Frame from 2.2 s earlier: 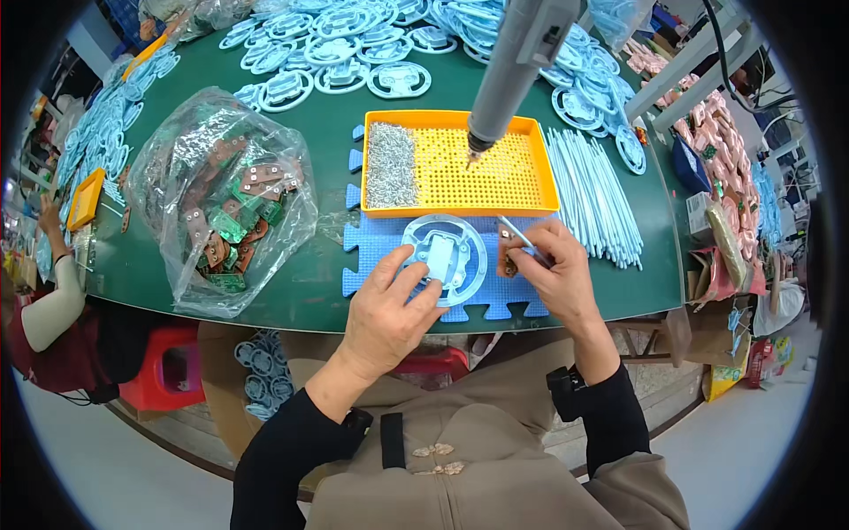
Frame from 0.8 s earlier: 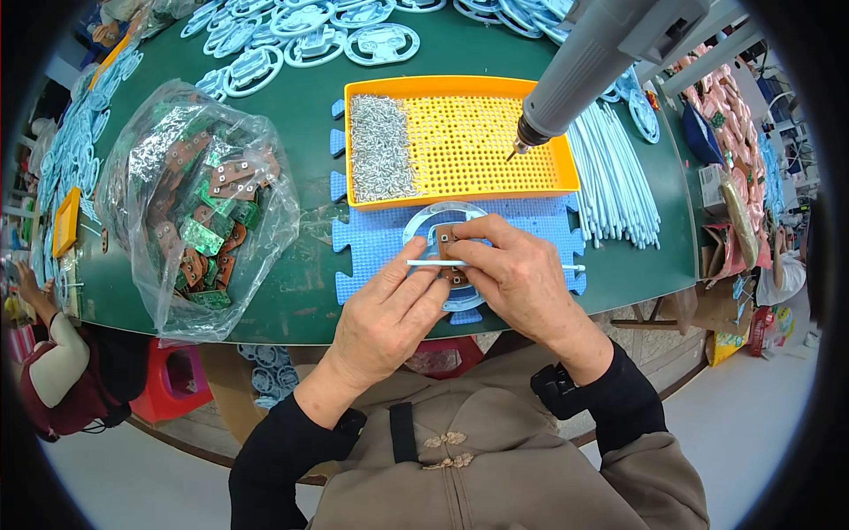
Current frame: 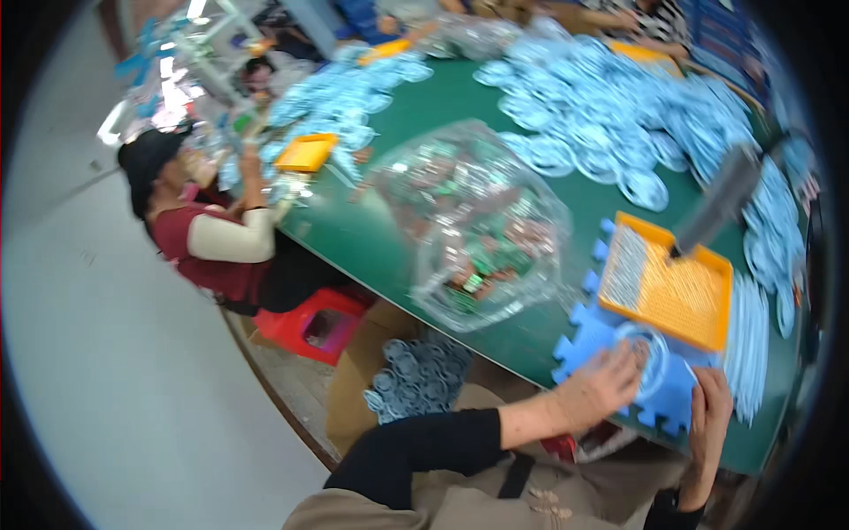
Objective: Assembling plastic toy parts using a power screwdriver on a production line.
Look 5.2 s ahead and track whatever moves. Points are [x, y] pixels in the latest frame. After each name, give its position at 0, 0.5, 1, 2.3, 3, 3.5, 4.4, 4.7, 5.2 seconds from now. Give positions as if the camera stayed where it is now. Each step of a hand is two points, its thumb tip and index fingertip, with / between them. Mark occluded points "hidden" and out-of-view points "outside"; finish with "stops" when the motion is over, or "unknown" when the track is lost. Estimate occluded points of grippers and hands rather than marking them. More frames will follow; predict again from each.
light blue steering wheel base: [637, 362] [624, 353] stops
brown circuit board: [639, 352] [622, 350] [618, 353] [619, 355] [621, 353] stops
thin light blue plastic rod: [690, 372] [666, 381] [672, 378] [667, 378] [668, 376] [663, 377] [664, 376] [662, 375] [674, 374]
grey power screwdriver: [719, 199] [719, 199] [719, 199] [719, 199] [719, 199] [721, 192] [743, 237] [742, 237] [765, 279]
right hand: [690, 386]/[691, 370] [660, 380]/[660, 366] [653, 381]/[645, 360] [647, 387]/[640, 364] [651, 385]/[643, 364] [679, 231]/[686, 190] [711, 223]/[706, 215] [710, 222]/[706, 221] [773, 261]/[741, 228]

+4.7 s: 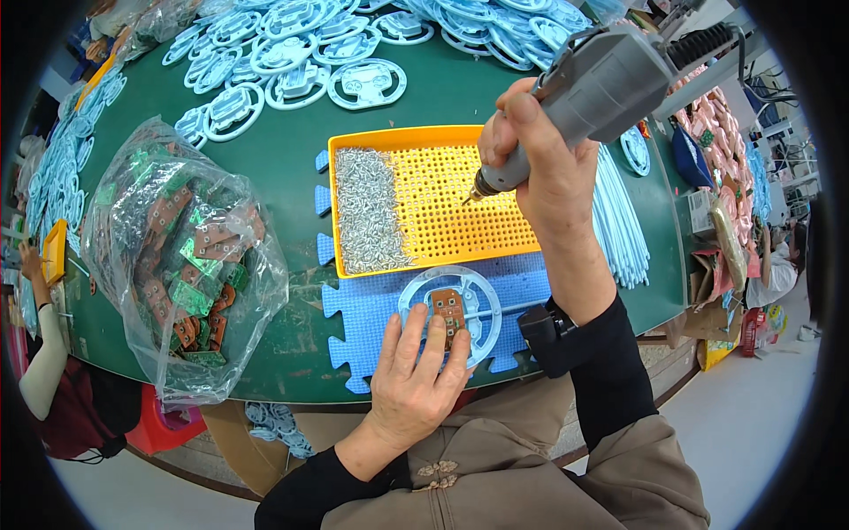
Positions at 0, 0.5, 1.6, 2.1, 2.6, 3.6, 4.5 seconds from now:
thin light blue plastic rod: [512, 309] [528, 304] hidden [520, 309] [518, 309] [526, 306] [494, 310]
grey power screwdriver: [586, 106] [666, 156] [622, 231] [612, 118] [591, 107] [648, 175] [587, 169]
right hand: [508, 98]/[500, 97] [703, 164]/[590, 95] [508, 337]/[503, 273] [568, 116]/[523, 93] [525, 103]/[505, 98] [630, 238]/[527, 150] [472, 274]/[469, 232]

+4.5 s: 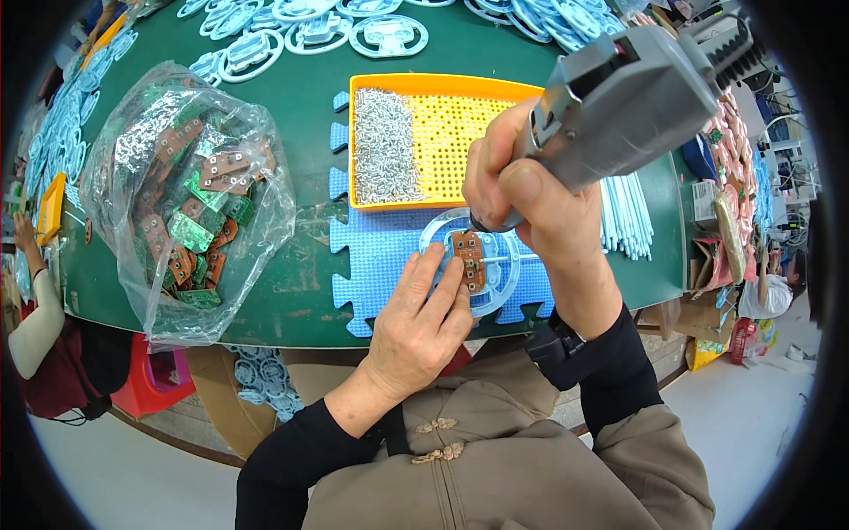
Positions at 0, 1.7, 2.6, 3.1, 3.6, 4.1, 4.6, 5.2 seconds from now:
thin light blue plastic rod: [504, 258] [540, 253] hidden hidden [537, 261] [508, 261] [531, 258] hidden
grey power screwdriver: [604, 122] [699, 148] [662, 281] [658, 278] [711, 190] [561, 63] [665, 96] [661, 271]
right hand: [507, 174]/[496, 153] [755, 161]/[634, 56] [567, 328]/[557, 248] [532, 335]/[535, 268] [641, 214]/[594, 154] [489, 59]/[466, 52] [658, 93]/[543, 30] [553, 328]/[533, 240]

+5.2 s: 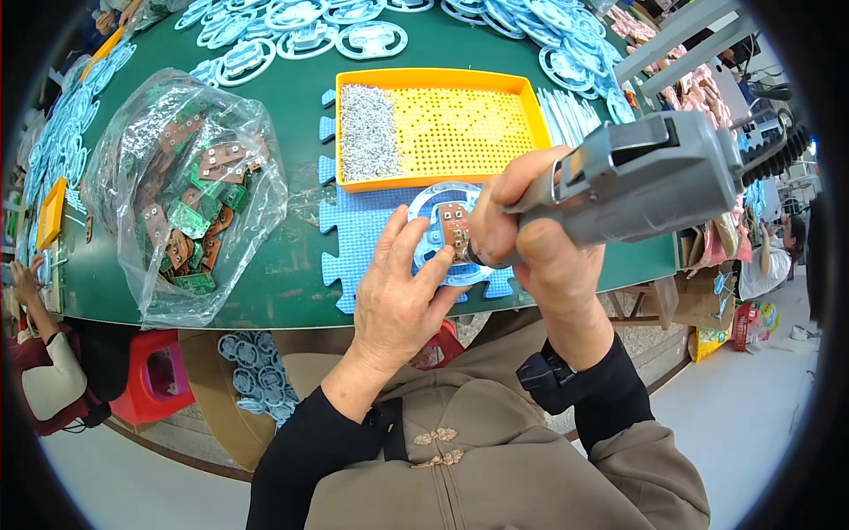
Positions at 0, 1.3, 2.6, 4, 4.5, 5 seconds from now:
thin light blue plastic rod: hidden [573, 223] [537, 227] hidden [595, 217] [590, 210]
grey power screwdriver: [624, 185] [533, 189] [619, 147] [600, 144] [586, 138] [574, 126]
light blue steering wheel cover: [371, 40] [371, 40] [291, 241] [443, 234] stops
left hand: [454, 288]/[450, 250] [453, 273]/[447, 239] [262, 251]/[278, 233] [431, 270]/[448, 206] [426, 272]/[441, 214] [431, 267]/[438, 210]
right hand: [521, 240]/[500, 183] [448, 236]/[465, 196] [554, 152]/[564, 112] [530, 178]/[532, 139] [514, 179]/[511, 132] [507, 174]/[512, 120]

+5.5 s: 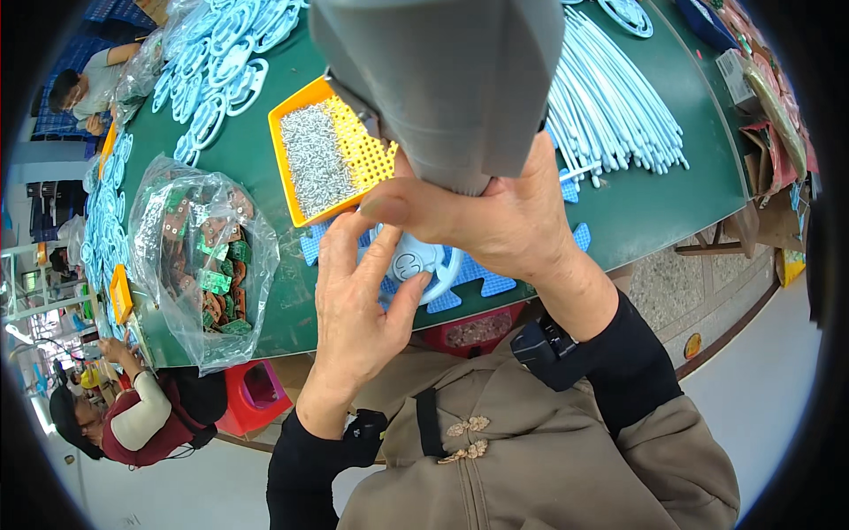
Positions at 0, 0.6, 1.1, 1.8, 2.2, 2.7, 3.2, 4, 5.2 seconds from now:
light blue steering wheel base: [414, 257] [416, 260] [415, 256] [389, 282] [394, 265] [422, 241] stops
thin light blue plastic rod: [573, 174] [574, 178] [574, 174] [472, 218] [475, 208] [502, 210] [481, 222] [473, 222] [486, 205]
grey power screwdriver: [444, 79] [423, 88] [413, 73] outside outside outside [485, 17] [478, 22] outside
light blue steering wheel cover: [413, 254] [411, 260] [412, 254] [400, 284] [407, 269] [432, 245] stops
left hand: [417, 281]/[403, 216] [414, 281]/[405, 220] [419, 277]/[408, 223] [399, 285]/[405, 233] [399, 250]/[372, 225] [457, 281]/[407, 209] [450, 270]/[406, 204] [452, 270]/[402, 202] [448, 276]/[395, 207]
right hand: [360, 212]/[384, 174] [359, 217]/[382, 178] [351, 219]/[364, 126] outside outside outside [357, 129]/[371, 68] [355, 167]/[394, 137] outside

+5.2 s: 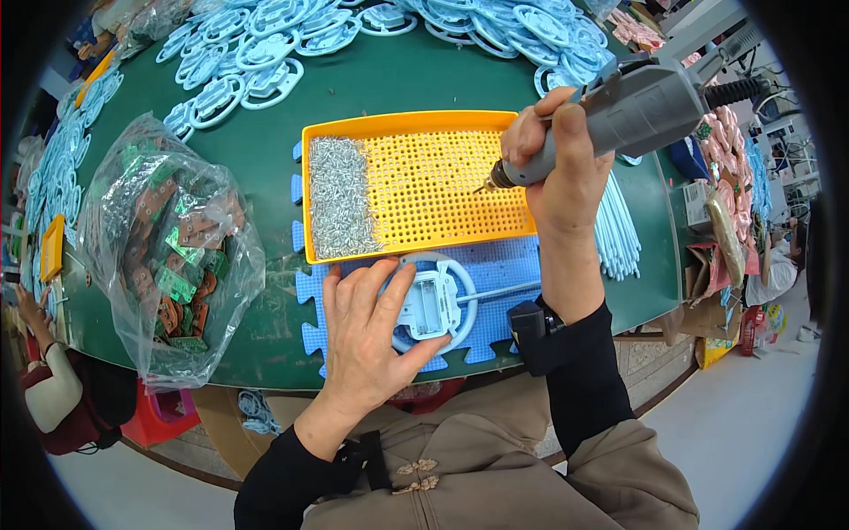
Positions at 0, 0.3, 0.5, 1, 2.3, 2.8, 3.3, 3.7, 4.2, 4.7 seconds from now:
thin light blue plastic rod: [505, 290] [505, 286] [507, 290] [478, 290] [466, 295] [495, 291] [493, 293] [512, 288] [479, 296] [504, 314]
grey power screwdriver: [608, 119] [607, 116] [604, 112] [657, 322] [612, 276] [592, 103] [573, 103] [674, 151] [651, 273] [643, 262]
left hand: [434, 339]/[411, 269] [434, 336]/[409, 266] [441, 340]/[409, 267] [435, 325]/[415, 269] [433, 330]/[416, 266] [428, 342]/[410, 273] [428, 343]/[410, 276] [448, 356]/[438, 282] [458, 331]/[459, 300] [458, 329]/[461, 295]
right hand: [564, 108]/[538, 97] [554, 99]/[535, 94] [550, 97]/[534, 91] [597, 392]/[524, 265] [559, 348]/[512, 279] [533, 93]/[516, 81] [516, 96]/[498, 94] [654, 151]/[560, 78] [593, 328]/[533, 233] [548, 315]/[526, 243]

